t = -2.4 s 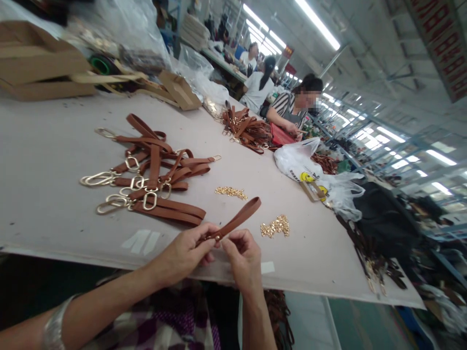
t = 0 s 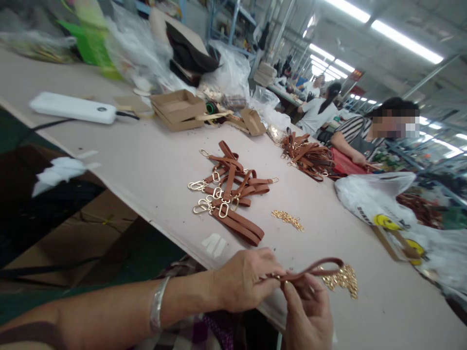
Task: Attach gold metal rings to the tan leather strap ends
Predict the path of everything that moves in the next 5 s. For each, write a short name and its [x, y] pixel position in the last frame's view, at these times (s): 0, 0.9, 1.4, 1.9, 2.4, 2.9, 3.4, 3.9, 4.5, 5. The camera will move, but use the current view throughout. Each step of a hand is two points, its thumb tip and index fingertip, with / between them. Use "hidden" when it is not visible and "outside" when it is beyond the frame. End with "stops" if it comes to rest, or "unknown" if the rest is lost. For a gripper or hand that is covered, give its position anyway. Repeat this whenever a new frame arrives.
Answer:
tan leather loop strap with gold clasp: [305, 271] hidden hidden [234, 199] [256, 240] [255, 251] [266, 266] [271, 265] [283, 262] [280, 259]
left hand: [280, 283]/[287, 281] [227, 195]/[222, 193] [218, 191]/[221, 194] [215, 218]/[219, 211] [235, 252]/[244, 241] [234, 257]/[235, 257] [254, 278]/[251, 274] [254, 283]/[262, 277] [263, 279]/[267, 275] [264, 255]/[262, 251]
right hand: [293, 286]/[305, 277] [300, 277]/[297, 265] [271, 224]/[270, 215] [275, 237]/[274, 235] [255, 261]/[254, 259] [256, 268]/[254, 265] [260, 280]/[259, 276] [257, 282]/[254, 279] [268, 276]/[271, 280] [328, 278]/[320, 269]

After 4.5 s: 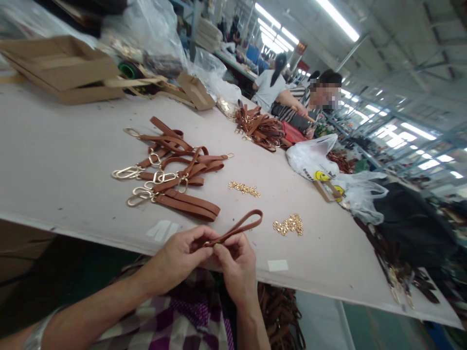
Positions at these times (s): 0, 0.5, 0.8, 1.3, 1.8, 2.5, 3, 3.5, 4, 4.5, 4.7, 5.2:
tan leather loop strap with gold clasp: hidden hidden hidden hidden hidden hidden hidden [194, 168] [196, 163] [206, 182] [223, 197] [233, 209]
left hand: [216, 248]/[221, 244] [214, 227]/[217, 225] [218, 233]/[218, 229] [219, 237]/[222, 238] [214, 241]/[220, 241] [211, 246]/[220, 245] [187, 199]/[188, 192] [187, 170]/[186, 172] [184, 178]/[186, 182] [192, 200]/[202, 195] [203, 204]/[210, 212] [216, 219]/[213, 229]
right hand: [221, 245]/[226, 247] [279, 230]/[274, 225] [279, 226]/[274, 222] [235, 245]/[234, 240] [227, 245]/[223, 248] [225, 245]/[231, 243] unknown

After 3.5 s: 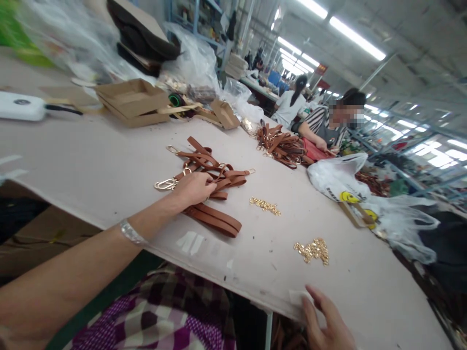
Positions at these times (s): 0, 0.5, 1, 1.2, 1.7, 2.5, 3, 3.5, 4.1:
tan leather loop strap with gold clasp: [221, 182] [225, 179] [233, 198] [249, 214] [258, 227] [268, 237] [271, 242] [263, 237] [266, 236]
left hand: [215, 184]/[213, 185] [214, 192]/[215, 195] [220, 213]/[228, 209] [231, 219]/[236, 228] [241, 235]/[238, 245] [255, 252]/[257, 246] [254, 250]/[251, 251] [244, 243]/[246, 247] [243, 248]/[250, 249]
right hand: [305, 299]/[306, 289] [245, 213]/[244, 204] [255, 221]/[256, 220] [247, 237]/[246, 237] [241, 248]/[239, 247] [292, 250]/[294, 242] [299, 248]/[293, 246] [296, 245]/[299, 241] [258, 254]/[256, 254]

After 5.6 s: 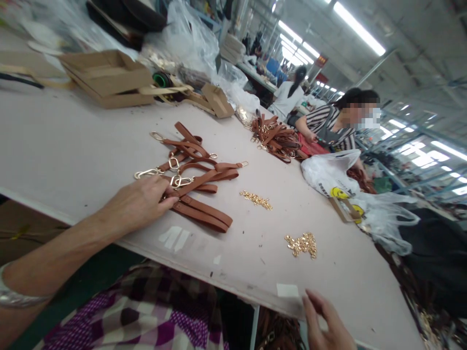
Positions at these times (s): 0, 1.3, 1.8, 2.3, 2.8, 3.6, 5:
tan leather loop strap with gold clasp: [201, 181] [247, 223] [251, 227] [250, 228] [247, 219] [252, 230] [260, 239]
left hand: [173, 195]/[170, 196] [231, 246]/[237, 242] [225, 253]/[238, 249] [237, 255]/[236, 248] [234, 248]/[239, 236] [231, 244]/[232, 246] [224, 258]/[236, 255]
right hand: [300, 287]/[299, 278] [234, 245]/[234, 243] [233, 252]/[234, 253] [273, 253]/[273, 249] [290, 238]/[283, 233] [240, 250]/[239, 247] [240, 258]/[245, 258]

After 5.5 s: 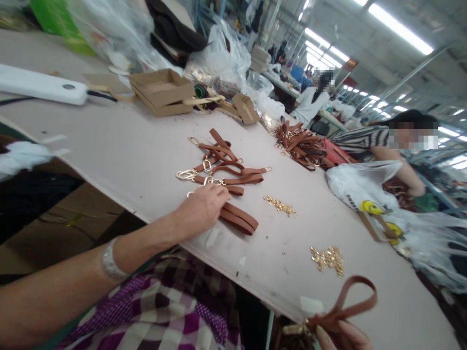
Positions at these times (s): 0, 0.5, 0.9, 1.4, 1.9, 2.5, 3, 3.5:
tan leather loop strap with gold clasp: [238, 213] [237, 208] [251, 196] [262, 207] [269, 217] [278, 228] [277, 227] [276, 225]
left hand: [223, 206]/[233, 206] [222, 200]/[220, 203] [238, 206]/[240, 199] [255, 230]/[252, 223] [260, 238]/[265, 234] [259, 249]/[270, 247] [260, 239]/[261, 231] [260, 251]/[261, 244]

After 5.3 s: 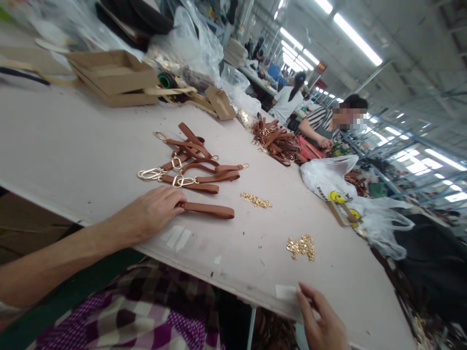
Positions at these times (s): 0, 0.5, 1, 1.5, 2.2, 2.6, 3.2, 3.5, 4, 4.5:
tan leather loop strap with gold clasp: [205, 209] [222, 208] [239, 219] [250, 226] [263, 236] [255, 227] [252, 231] [248, 233] [249, 232] [251, 236]
left hand: [186, 207]/[187, 207] [213, 213]/[214, 228] [231, 226]/[232, 244] [233, 239]/[233, 250] [240, 249]/[232, 254] [239, 252]/[235, 250] [240, 255]/[241, 250] [239, 255]/[241, 252] [239, 257]/[240, 253] [240, 257]/[242, 255]
right hand: [294, 283]/[292, 271] [270, 216]/[270, 210] [230, 240]/[229, 238] [231, 245]/[234, 247] [299, 257]/[299, 254] [297, 257]/[296, 255] [268, 258]/[274, 255] [256, 260]/[264, 256] [247, 257]/[250, 253] [246, 262]/[247, 255]

